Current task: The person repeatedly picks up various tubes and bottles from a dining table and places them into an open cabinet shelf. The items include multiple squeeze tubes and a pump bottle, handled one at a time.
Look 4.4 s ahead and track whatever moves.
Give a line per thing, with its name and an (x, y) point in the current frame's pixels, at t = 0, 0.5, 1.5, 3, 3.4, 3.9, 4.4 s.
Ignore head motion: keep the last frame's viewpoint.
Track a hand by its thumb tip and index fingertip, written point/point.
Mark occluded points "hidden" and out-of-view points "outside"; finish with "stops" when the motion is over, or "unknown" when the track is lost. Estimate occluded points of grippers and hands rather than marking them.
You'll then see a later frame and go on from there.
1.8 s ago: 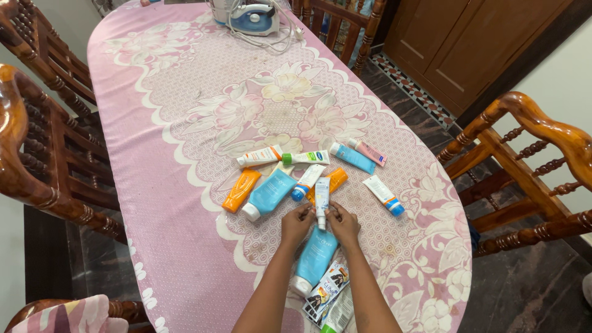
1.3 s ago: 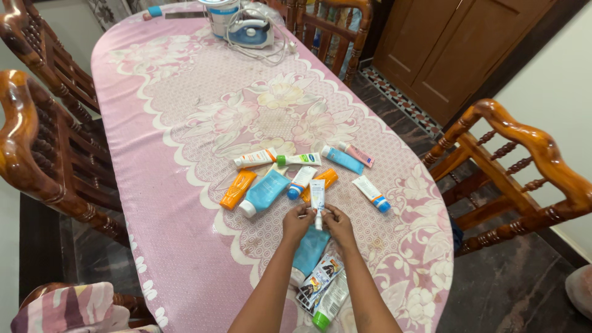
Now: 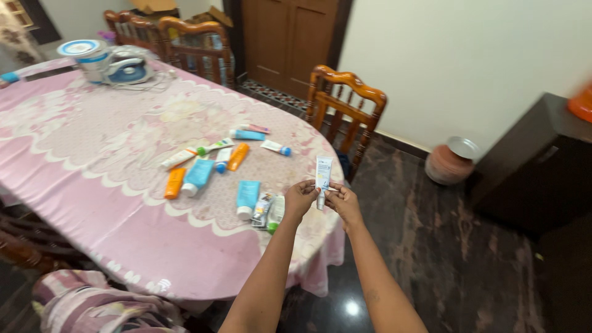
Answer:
small white squeeze tube: (323, 179) (437, 247) outside outside outside outside outside
left hand: (320, 189)/(316, 182) (432, 260)/(426, 246) outside outside outside outside outside
right hand: (327, 192)/(328, 184) (438, 265)/(439, 251) outside outside outside outside outside

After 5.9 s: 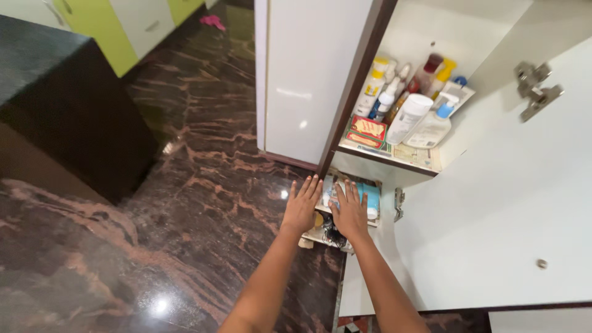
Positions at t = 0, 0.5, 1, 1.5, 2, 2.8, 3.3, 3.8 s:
left hand: (314, 213)/(320, 180) (240, 232)/(228, 189) outside outside unknown
right hand: (330, 203)/(337, 184) (263, 212)/(268, 182) (93, 299)/(85, 257) outside unknown

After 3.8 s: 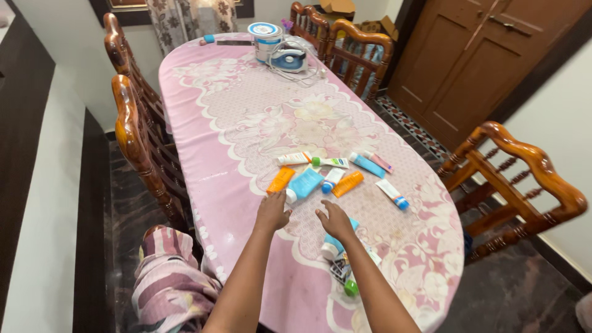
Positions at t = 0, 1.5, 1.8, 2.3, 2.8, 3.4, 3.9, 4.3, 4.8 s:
large light-blue tube with white cap: (303, 184) (309, 186) (341, 185) (406, 233) outside outside hidden hidden hidden
left hand: (290, 213)/(282, 190) (303, 193)/(297, 190) (333, 194)/(327, 189) (392, 243)/(386, 231) outside outside unknown
right hand: (317, 211)/(322, 200) (312, 202)/(318, 194) (342, 204)/(349, 196) (404, 260)/(414, 248) outside outside unknown

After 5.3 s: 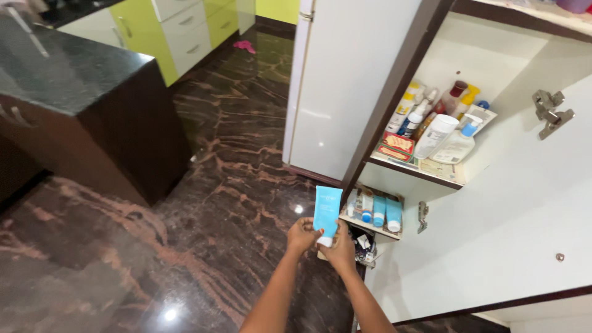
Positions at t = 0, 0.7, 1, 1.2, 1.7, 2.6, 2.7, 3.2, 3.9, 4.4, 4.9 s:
large light-blue tube with white cap: (327, 213) (358, 205) (363, 199) (359, 194) (362, 193) (360, 209) (360, 209) (360, 209) hidden hidden hidden
left hand: (321, 232)/(314, 224) (353, 221)/(346, 213) (355, 219)/(349, 206) (356, 213)/(348, 199) (360, 211)/(352, 194) (348, 196)/(344, 167) (336, 192)/(331, 160) (248, 208)/(225, 176) outside unknown
right hand: (316, 244)/(336, 220) (354, 222)/(361, 212) (355, 216)/(363, 208) (355, 209)/(363, 199) (359, 207)/(368, 196) (366, 194)/(374, 175) (357, 188)/(365, 166) (271, 202)/(270, 175) outside outside unknown

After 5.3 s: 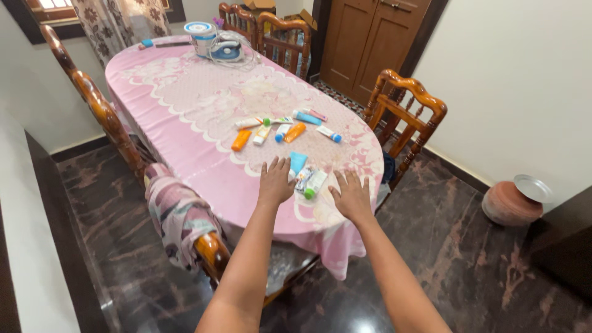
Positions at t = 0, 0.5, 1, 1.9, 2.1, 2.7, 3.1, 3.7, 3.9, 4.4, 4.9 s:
large light-blue tube with white cap: (297, 164) (297, 164) (297, 164) (268, 172) (268, 172) (286, 153) (309, 154) (368, 195) (403, 224) outside outside
left hand: (295, 181)/(287, 158) (289, 174)/(281, 160) (280, 176)/(274, 169) (271, 183)/(261, 180) (274, 183)/(260, 178) (286, 172)/(276, 160) (305, 176)/(297, 160) (354, 219)/(353, 196) (386, 247)/(385, 219) outside outside
right hand: (330, 188)/(337, 172) (308, 187)/(314, 174) (289, 186)/(295, 172) (283, 184)/(283, 177) (279, 187)/(282, 179) (289, 171)/(292, 163) (308, 177)/(314, 165) (360, 224)/(371, 209) (392, 255)/(407, 240) outside outside

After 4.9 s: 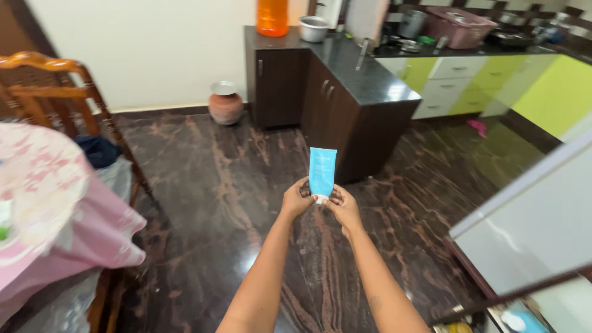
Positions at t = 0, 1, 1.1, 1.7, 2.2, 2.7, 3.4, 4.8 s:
large light-blue tube with white cap: (322, 173) (440, 232) (445, 240) (470, 293) (519, 329) outside outside outside
left hand: (317, 197)/(309, 177) (431, 249)/(429, 228) (435, 257)/(434, 236) (458, 301)/(462, 284) (502, 326)/(507, 310) (500, 329)/(512, 307) (509, 310)/(529, 295) (382, 181)/(381, 150)
right hand: (323, 202)/(329, 186) (436, 256)/(449, 245) (442, 264)/(456, 253) (458, 302)/(482, 299) (508, 328)/(528, 329) (516, 325)/(537, 331) (520, 322)/(544, 323) (416, 192)/(431, 173)

